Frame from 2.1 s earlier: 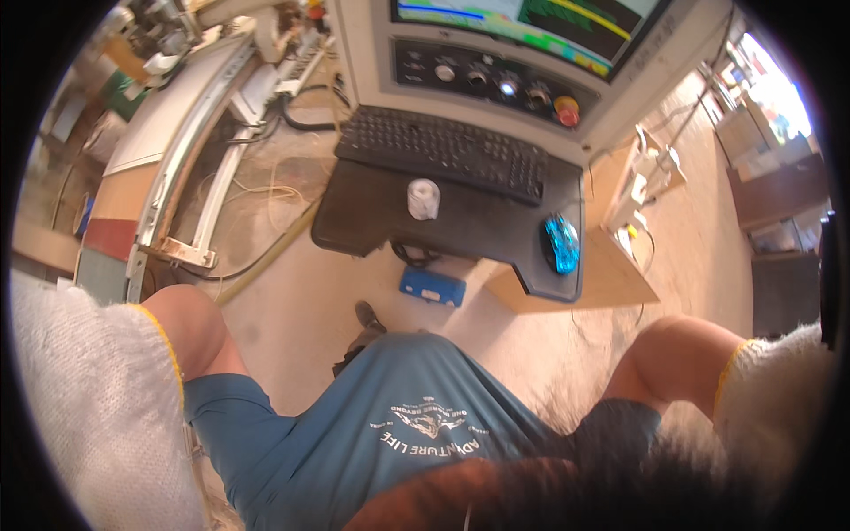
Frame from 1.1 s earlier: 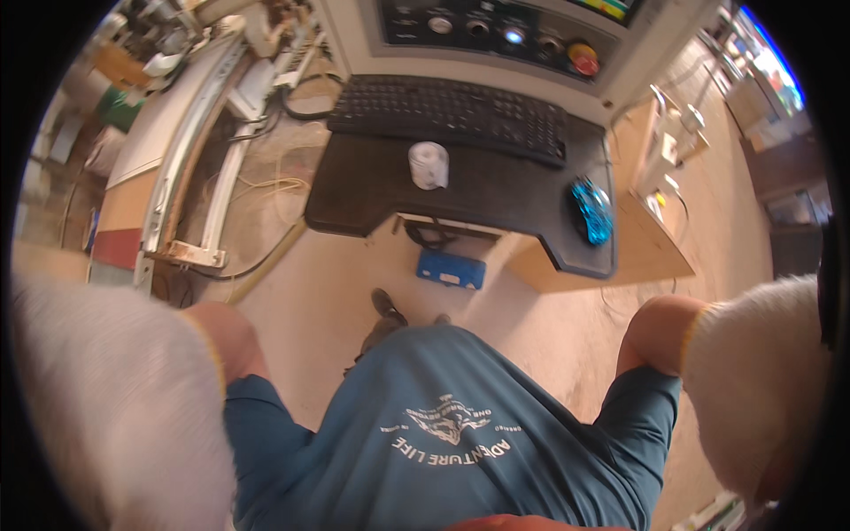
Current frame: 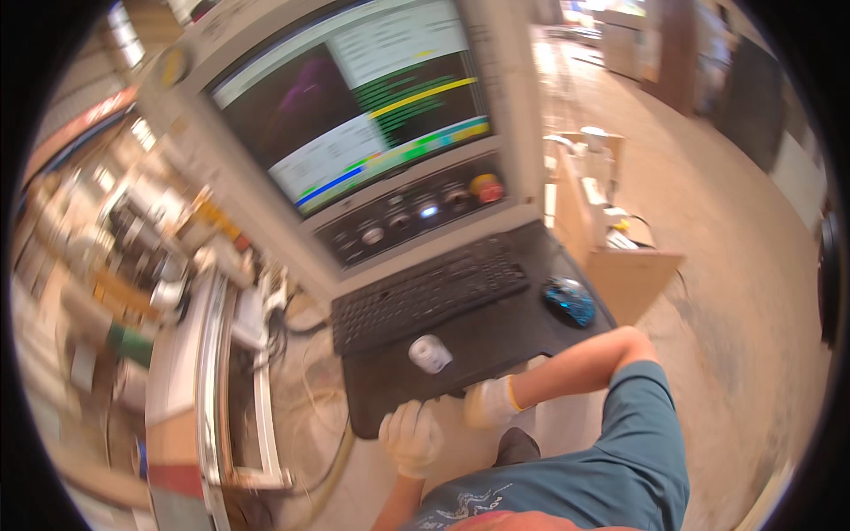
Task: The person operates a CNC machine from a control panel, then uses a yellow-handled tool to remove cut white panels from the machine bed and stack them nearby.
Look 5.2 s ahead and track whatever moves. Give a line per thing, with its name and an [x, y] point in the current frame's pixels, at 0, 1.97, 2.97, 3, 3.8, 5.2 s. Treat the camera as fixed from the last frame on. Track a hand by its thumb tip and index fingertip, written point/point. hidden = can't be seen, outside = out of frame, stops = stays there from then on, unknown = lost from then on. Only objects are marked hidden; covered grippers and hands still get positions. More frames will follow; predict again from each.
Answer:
left hand: [425, 417]/[427, 410] [398, 411]/[381, 400] [419, 410]/[415, 406] [420, 411]/[416, 406] [417, 415]/[420, 414] [244, 231]/[245, 224]
right hand: [490, 421]/[486, 417] [425, 435]/[420, 433] [483, 435]/[476, 432] [482, 434]/[475, 431] [492, 449]/[484, 448] [501, 435]/[499, 431]

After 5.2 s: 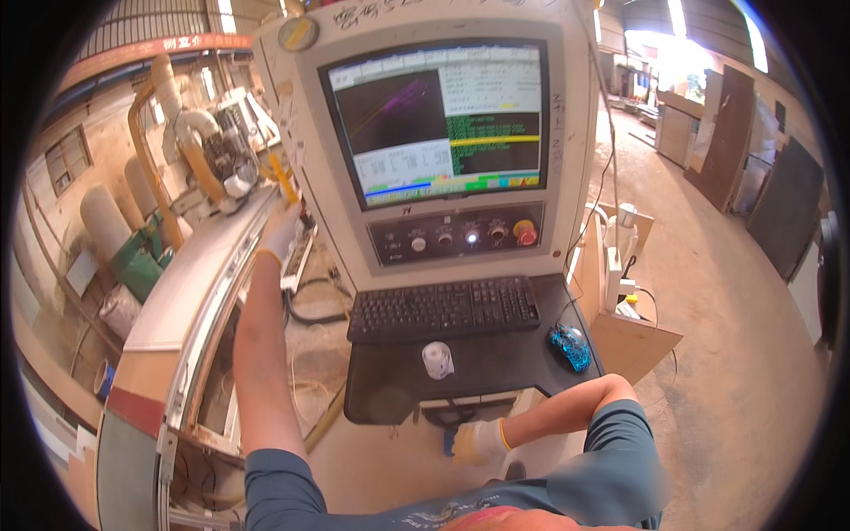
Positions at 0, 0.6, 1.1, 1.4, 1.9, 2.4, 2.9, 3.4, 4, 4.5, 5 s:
yellow air blow gun with hose: [282, 181] [313, 384] [352, 489] [413, 514] [423, 506] [426, 508] [423, 509] [411, 505] [418, 493] [415, 517] [339, 509]
right hand: [474, 459]/[473, 456] [472, 458]/[476, 454] [487, 458]/[477, 457] [492, 458]/[483, 458] [508, 462]/[501, 458] [505, 462]/[493, 459] [498, 460]/[483, 460] [492, 460]/[476, 459] [490, 457]/[477, 455] [488, 459]/[479, 456] [483, 456]/[478, 454]

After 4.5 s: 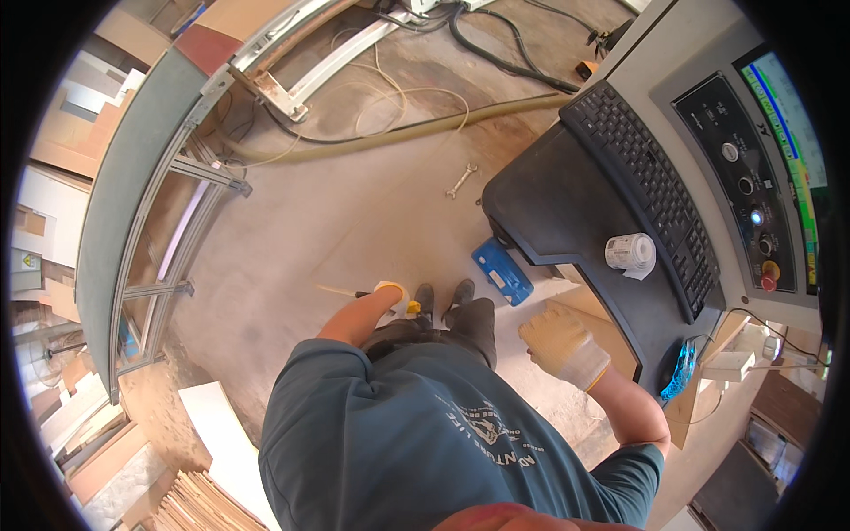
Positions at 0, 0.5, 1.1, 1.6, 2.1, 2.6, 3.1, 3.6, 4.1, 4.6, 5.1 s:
yellow air blow gun with hose: [408, 305] [350, 243] [351, 286] [420, 293] [432, 298] [436, 298] [354, 289] [364, 205] [439, 40] [492, 19] [484, 28]
left hand: [404, 315]/[393, 309] [358, 245]/[349, 254] [359, 298]/[346, 296] [412, 312]/[398, 301] [424, 318]/[409, 308] [425, 319]/[412, 307] [350, 307]/[342, 296] [372, 207]/[361, 209] [461, 51]/[456, 51] [514, 36]/[504, 31] [499, 43]/[493, 38]
right hand: [532, 351]/[530, 340] [530, 341]/[528, 333] [530, 341]/[529, 331] [504, 328]/[506, 317] [515, 351]/[505, 347] [512, 345]/[502, 344] [503, 357]/[497, 356] [528, 369]/[528, 354] [580, 332]/[584, 323] [557, 320]/[563, 310] [562, 335]/[566, 321]

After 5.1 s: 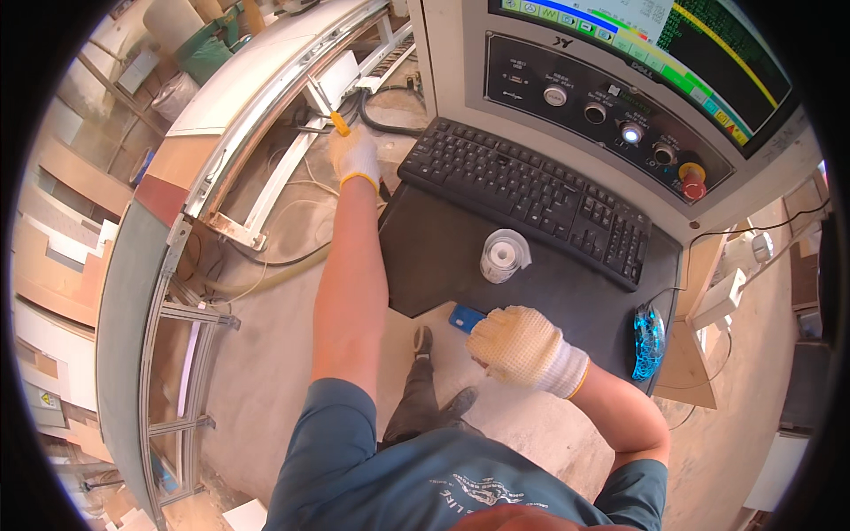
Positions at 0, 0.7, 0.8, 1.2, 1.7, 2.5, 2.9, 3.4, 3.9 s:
yellow air blow gun with hose: [340, 126] [346, 123] [347, 122] [353, 121] [360, 120] stops
left hand: [357, 132]/[352, 130] [365, 127]/[360, 127] [367, 127]/[361, 128] [369, 125]/[369, 130] [374, 125]/[371, 128] stops

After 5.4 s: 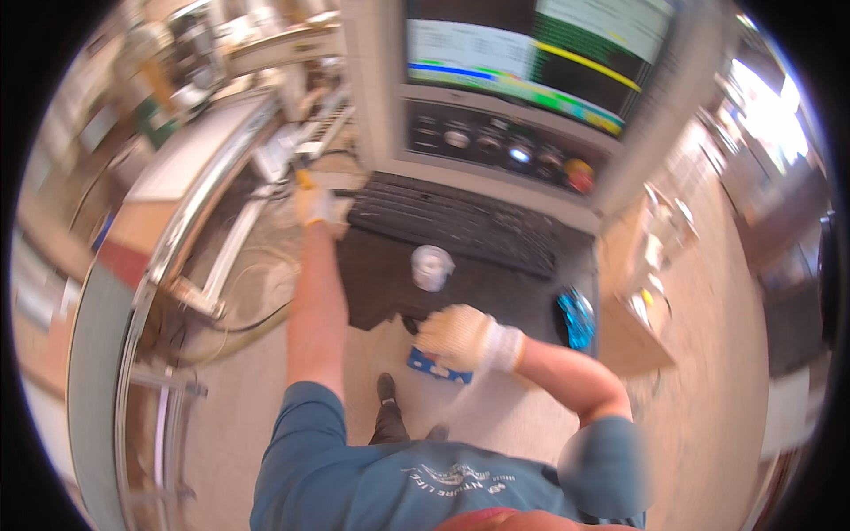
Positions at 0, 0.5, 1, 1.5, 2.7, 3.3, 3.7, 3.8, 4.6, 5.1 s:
yellow air blow gun with hose: [304, 181] [308, 179] [305, 178] [306, 177] [318, 188] [285, 337] [274, 329] [274, 304] [337, 201] [338, 141]
left hand: [321, 184]/[318, 188] [320, 178]/[317, 184] [321, 177]/[308, 184] [322, 177]/[308, 182] [328, 181]/[331, 186] [279, 323]/[291, 328] [219, 326]/[226, 331] [224, 318]/[230, 322] [258, 262]/[259, 269] [281, 171]/[281, 174]
right hand: [437, 360]/[435, 349] [589, 307]/[599, 290] [558, 317]/[576, 291] [559, 320]/[570, 295] [575, 321]/[594, 299] [290, 354]/[286, 334] [274, 338]/[278, 331] [275, 308]/[280, 302] [330, 207]/[333, 211] [332, 143]/[336, 148]

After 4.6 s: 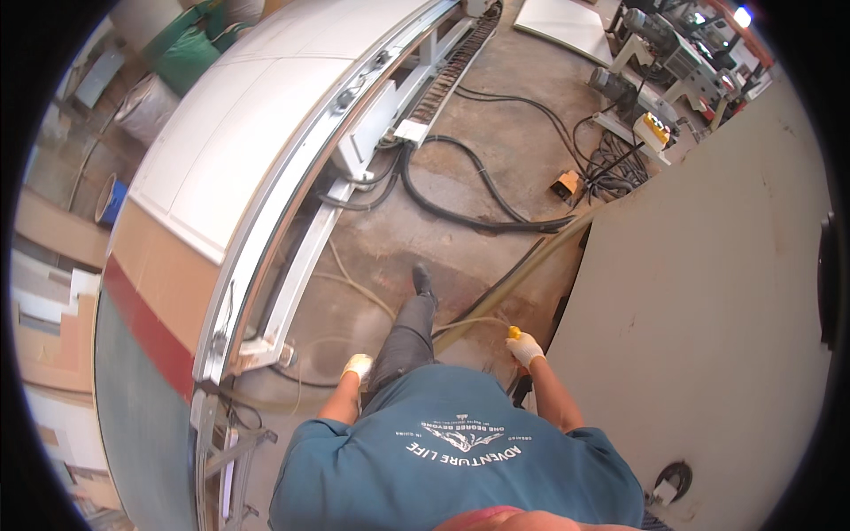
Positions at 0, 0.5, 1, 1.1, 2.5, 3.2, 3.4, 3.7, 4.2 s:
yellow air blow gun with hose: [514, 333] [512, 202] [504, 141] [505, 129] [579, 95] [542, 7] outside outside outside
left hand: [372, 364]/[370, 367] [402, 213]/[401, 219] [394, 197]/[392, 199] [393, 184]/[394, 184] [488, 43]/[487, 42] [490, 2]/[494, 6] outside/[508, 2] outside outside
right hand: [504, 340]/[507, 347] [505, 206]/[507, 212] [498, 144]/[501, 150] [501, 129]/[504, 134] [572, 93]/[571, 97] [544, 9]/[540, 10] outside outside outside

